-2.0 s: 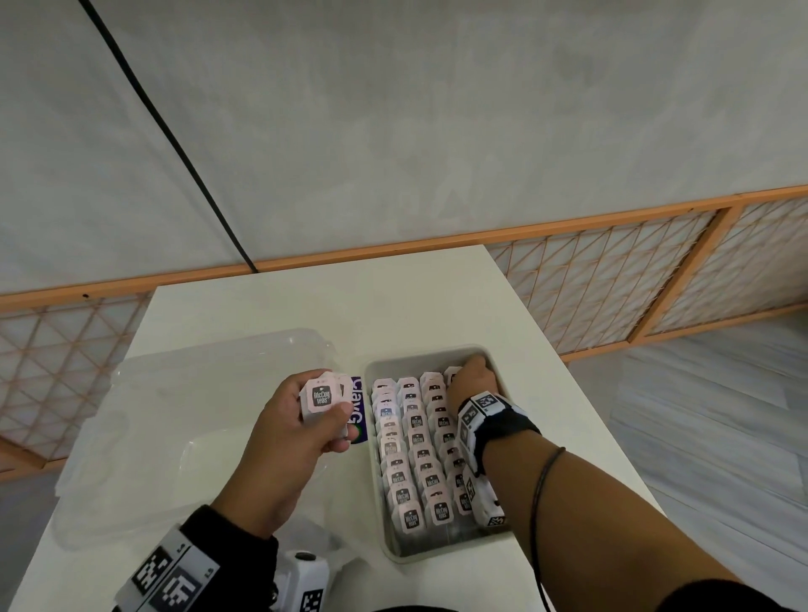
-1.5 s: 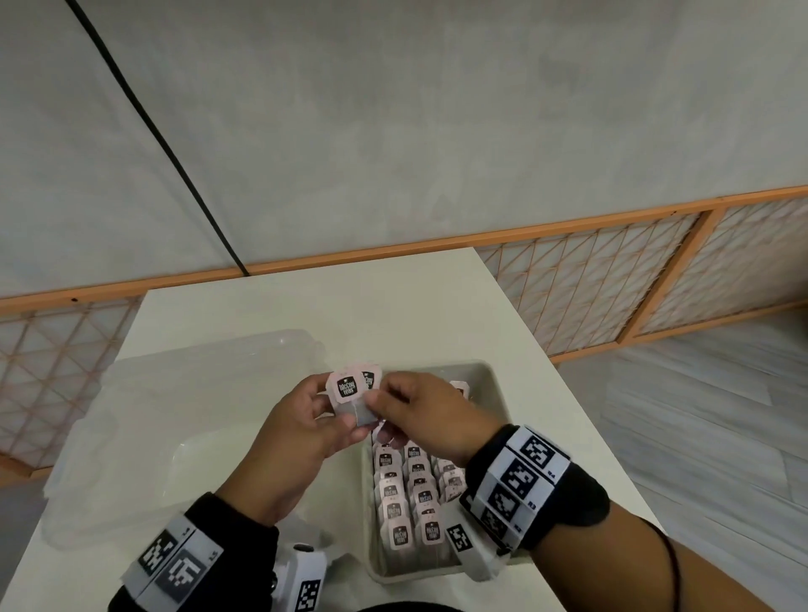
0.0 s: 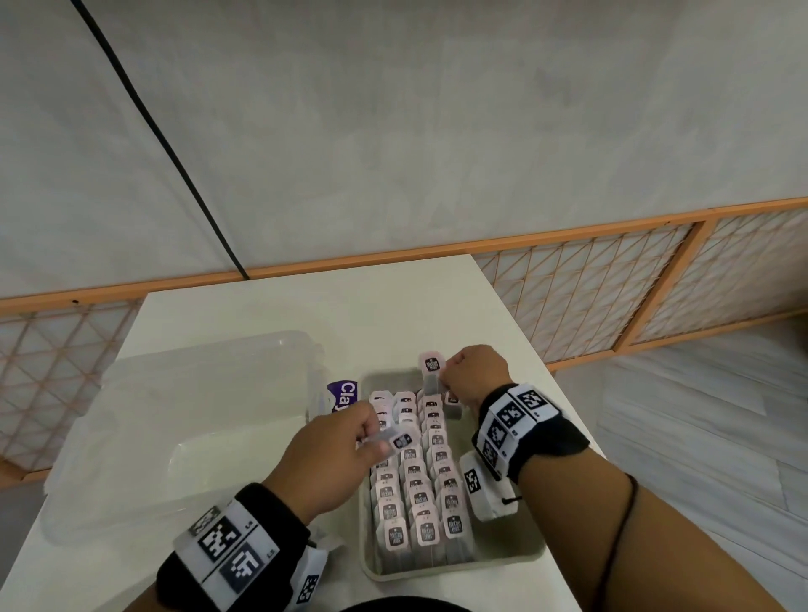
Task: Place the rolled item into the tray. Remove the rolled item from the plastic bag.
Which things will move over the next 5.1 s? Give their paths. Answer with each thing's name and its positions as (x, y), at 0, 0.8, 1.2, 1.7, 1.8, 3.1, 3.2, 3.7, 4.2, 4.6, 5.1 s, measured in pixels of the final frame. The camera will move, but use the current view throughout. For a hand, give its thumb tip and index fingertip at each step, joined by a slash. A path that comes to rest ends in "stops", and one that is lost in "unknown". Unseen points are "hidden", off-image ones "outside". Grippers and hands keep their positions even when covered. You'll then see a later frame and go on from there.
clear plastic bag: (304, 556) (304, 556) (304, 556) (304, 556) (304, 556) (304, 556) (304, 556) (304, 556) (304, 556) (241, 609) (251, 596)
small pink-labelled rolled sachet: (432, 370) (441, 391) (439, 390) (436, 389) (438, 399) hidden hidden hidden hidden hidden hidden
small pink-labelled rolled sachet: (399, 440) (390, 461) (389, 461) (391, 454) (389, 446) hidden hidden hidden hidden hidden hidden
left hand: (391, 438)/(372, 440) (384, 457)/(372, 461) (386, 456)/(373, 462) (386, 450)/(372, 461) (385, 442)/(367, 456) (384, 459)/(386, 442) (385, 458)/(387, 441) (387, 467)/(389, 452) (206, 479)/(212, 492) outside/(170, 598) outside/(177, 540)
right hand: (446, 372)/(444, 374) (439, 413)/(437, 395) (428, 410)/(434, 393) (432, 407)/(438, 394) (439, 381)/(447, 383) (434, 428)/(425, 393) (432, 427)/(431, 392) (437, 427)/(439, 402) (308, 423)/(321, 436) (228, 590)/(213, 590) (214, 602)/(203, 575)

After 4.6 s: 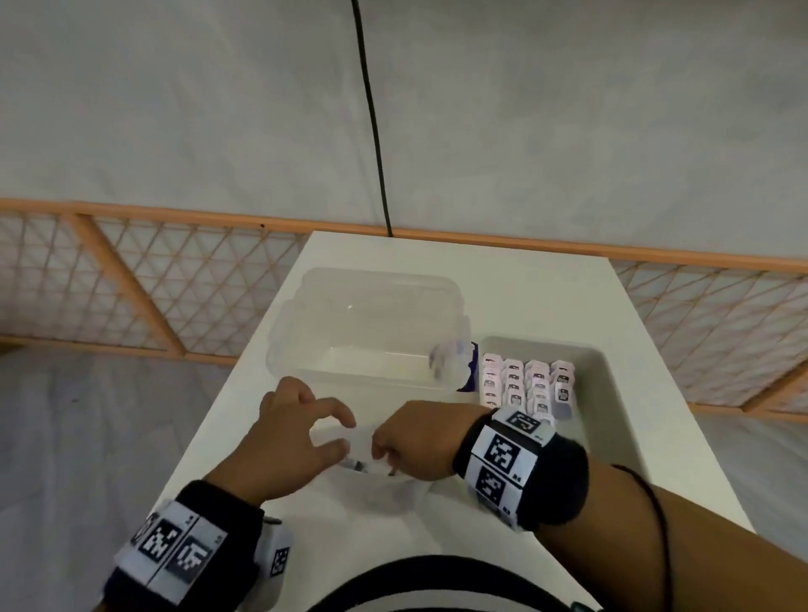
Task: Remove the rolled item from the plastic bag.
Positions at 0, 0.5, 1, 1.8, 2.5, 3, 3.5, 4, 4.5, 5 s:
clear plastic bag: (372, 477) (366, 478) (361, 464) (371, 446) (376, 462) (433, 454) stops
small pink-labelled rolled sachet: hidden hidden hidden hidden hidden (521, 357) (565, 345) (572, 380) hidden hidden
small pink-labelled rolled sachet: hidden hidden hidden hidden hidden (476, 376) (521, 369) (503, 364) (498, 364) (505, 358)
small pink-labelled rolled sachet: hidden hidden hidden hidden hidden hidden (503, 356) (488, 349) stops
left hand: (353, 445)/(355, 434) (337, 450)/(349, 403) (337, 453)/(350, 399) (348, 442)/(358, 389) (351, 429)/(351, 378) (497, 368)/(504, 353) (525, 361)/(529, 362) (504, 357)/(514, 356) (497, 357)/(505, 354) (498, 358)/(507, 352)
right hand: (391, 445)/(373, 446) (370, 455)/(359, 437) (353, 482)/(355, 456) (364, 467)/(361, 450) (374, 433)/(363, 413) (485, 380)/(481, 346) (579, 343)/(578, 343) (584, 386)/(576, 364) (568, 374)/(564, 367) (562, 362)/(561, 367)

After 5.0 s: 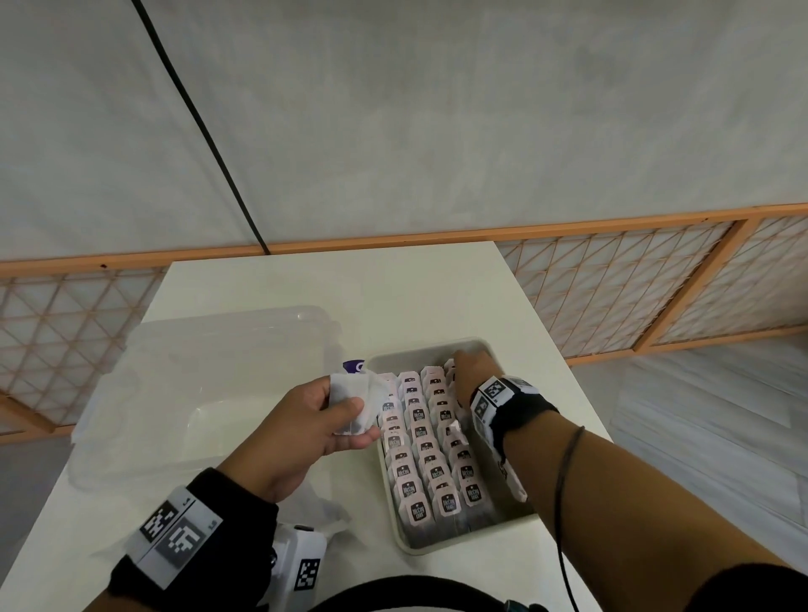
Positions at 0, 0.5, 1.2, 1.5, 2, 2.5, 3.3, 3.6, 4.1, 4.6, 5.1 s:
small pink-labelled rolled sachet: (371, 399) (395, 379) (381, 356) (377, 353) (390, 363) (386, 364) (395, 351) (391, 355) (399, 358) (460, 360) hidden
small pink-labelled rolled sachet: (346, 392) (362, 380) (351, 369) (329, 367) (344, 369) (333, 368) (344, 376) (342, 377) (351, 378) (352, 384) (354, 390)
left hand: (362, 402)/(374, 390) (372, 391)/(385, 380) (358, 347)/(368, 356) (370, 368)/(346, 349) (388, 367)/(383, 345) (373, 349)/(377, 360) (385, 372)/(384, 372) (381, 373)/(376, 379) (404, 371)/(392, 377) (385, 360)/(399, 354) (377, 378)/(391, 371)
right hand: (451, 370)/(454, 374) (394, 372)/(397, 369) (389, 381)/(385, 372) (408, 377)/(391, 363) (398, 347)/(399, 350) (397, 356)/(402, 356) (404, 332)/(400, 331) (400, 342)/(385, 324) (407, 340)/(389, 327) (471, 369)/(473, 372) (462, 418)/(456, 386)

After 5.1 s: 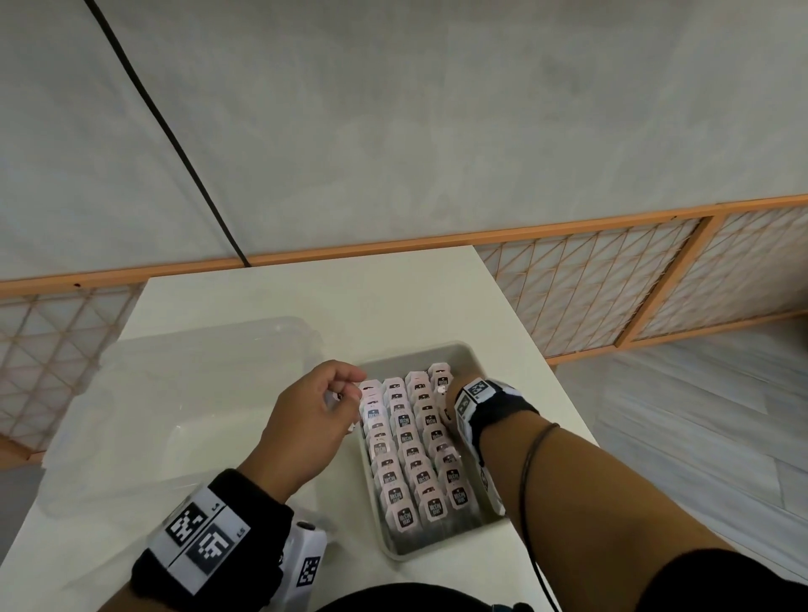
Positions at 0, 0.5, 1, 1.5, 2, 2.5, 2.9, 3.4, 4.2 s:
small pink-labelled rolled sachet: (332, 399) (329, 401) (362, 390) (365, 361) (379, 365) (371, 357) (388, 354) hidden hidden
left hand: (355, 386)/(368, 378) (352, 398)/(366, 379) (370, 399)/(363, 327) (364, 384)/(354, 366) (381, 372)/(374, 341) (344, 354)/(364, 357) (353, 357)/(372, 355) (380, 422)/(395, 416) (368, 464)/(382, 459)
right hand: (444, 422)/(438, 390) (451, 428)/(446, 391) (372, 372)/(378, 381) (381, 347)/(377, 340) (373, 341)/(371, 342) (376, 340)/(373, 328) (395, 342)/(396, 342) (460, 409)/(457, 393) (462, 433)/(451, 395)

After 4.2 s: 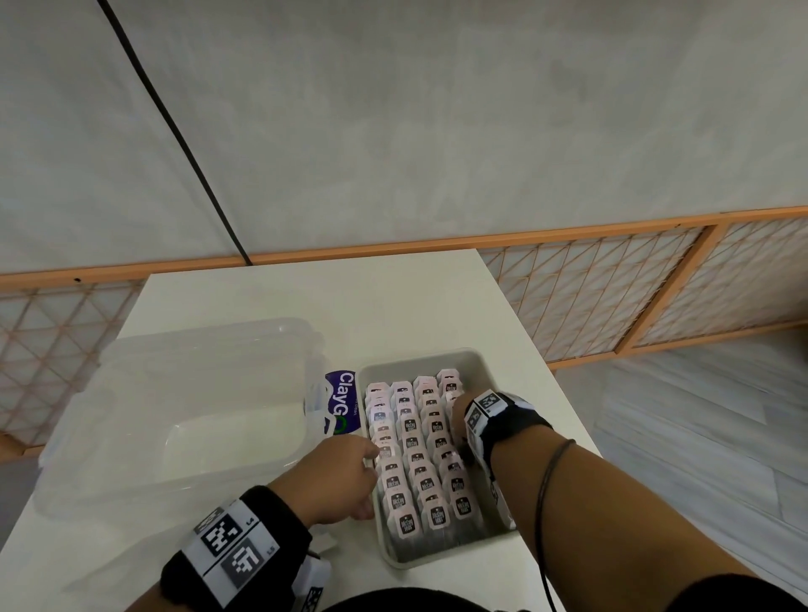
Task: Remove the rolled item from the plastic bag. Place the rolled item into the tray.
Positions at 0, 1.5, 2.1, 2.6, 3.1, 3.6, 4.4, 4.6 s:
clear plastic bag: (321, 543) outside outside (189, 605) (186, 594) (190, 601) (290, 582) (290, 582)
small pink-labelled rolled sachet: hidden hidden hidden hidden hidden (207, 518) (379, 390) (381, 387)
left hand: (370, 469)/(383, 464) (161, 606)/(176, 584) outside/(189, 535) outside/(174, 521) (146, 592)/(174, 505) (170, 562)/(174, 495) (354, 404)/(361, 401) (372, 396)/(375, 396)
right hand: (463, 439)/(453, 400) (223, 579)/(188, 569) (208, 590)/(207, 566) (228, 581)/(229, 555) (234, 562)/(248, 546) (203, 544)/(208, 516) (372, 406)/(371, 383) (381, 418)/(377, 370)

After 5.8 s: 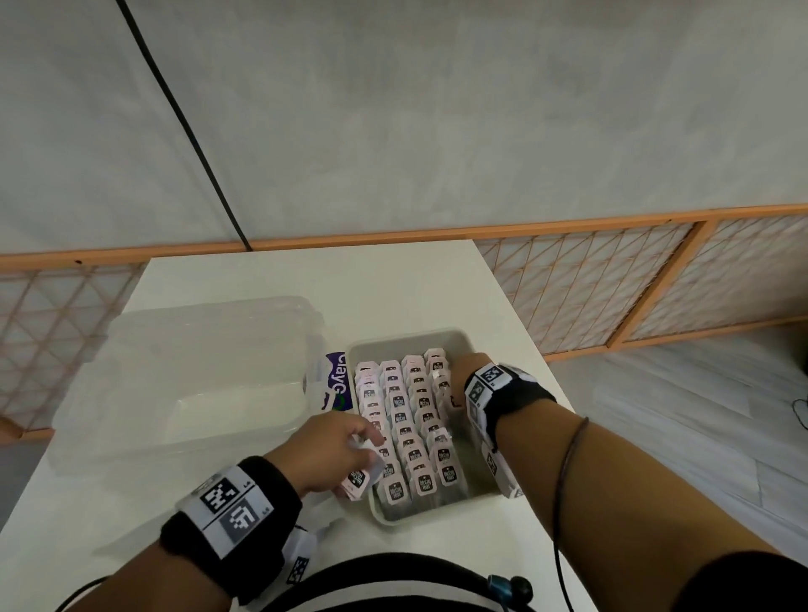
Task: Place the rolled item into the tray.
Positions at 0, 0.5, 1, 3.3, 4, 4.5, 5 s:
small pink-labelled rolled sachet: (360, 477) (365, 481) (366, 462) (357, 381) hidden hidden hidden
left hand: (378, 452)/(385, 440) (379, 453)/(382, 445) (372, 431)/(380, 428) (355, 386)/(361, 380) (377, 419)/(386, 411) (366, 431)/(389, 422) (341, 431)/(365, 432)
right hand: (448, 385)/(453, 370) (452, 399)/(451, 393) (444, 384)/(447, 377) (435, 392)/(425, 364) (463, 410)/(456, 397) (457, 404)/(442, 375) (453, 389)/(452, 377)

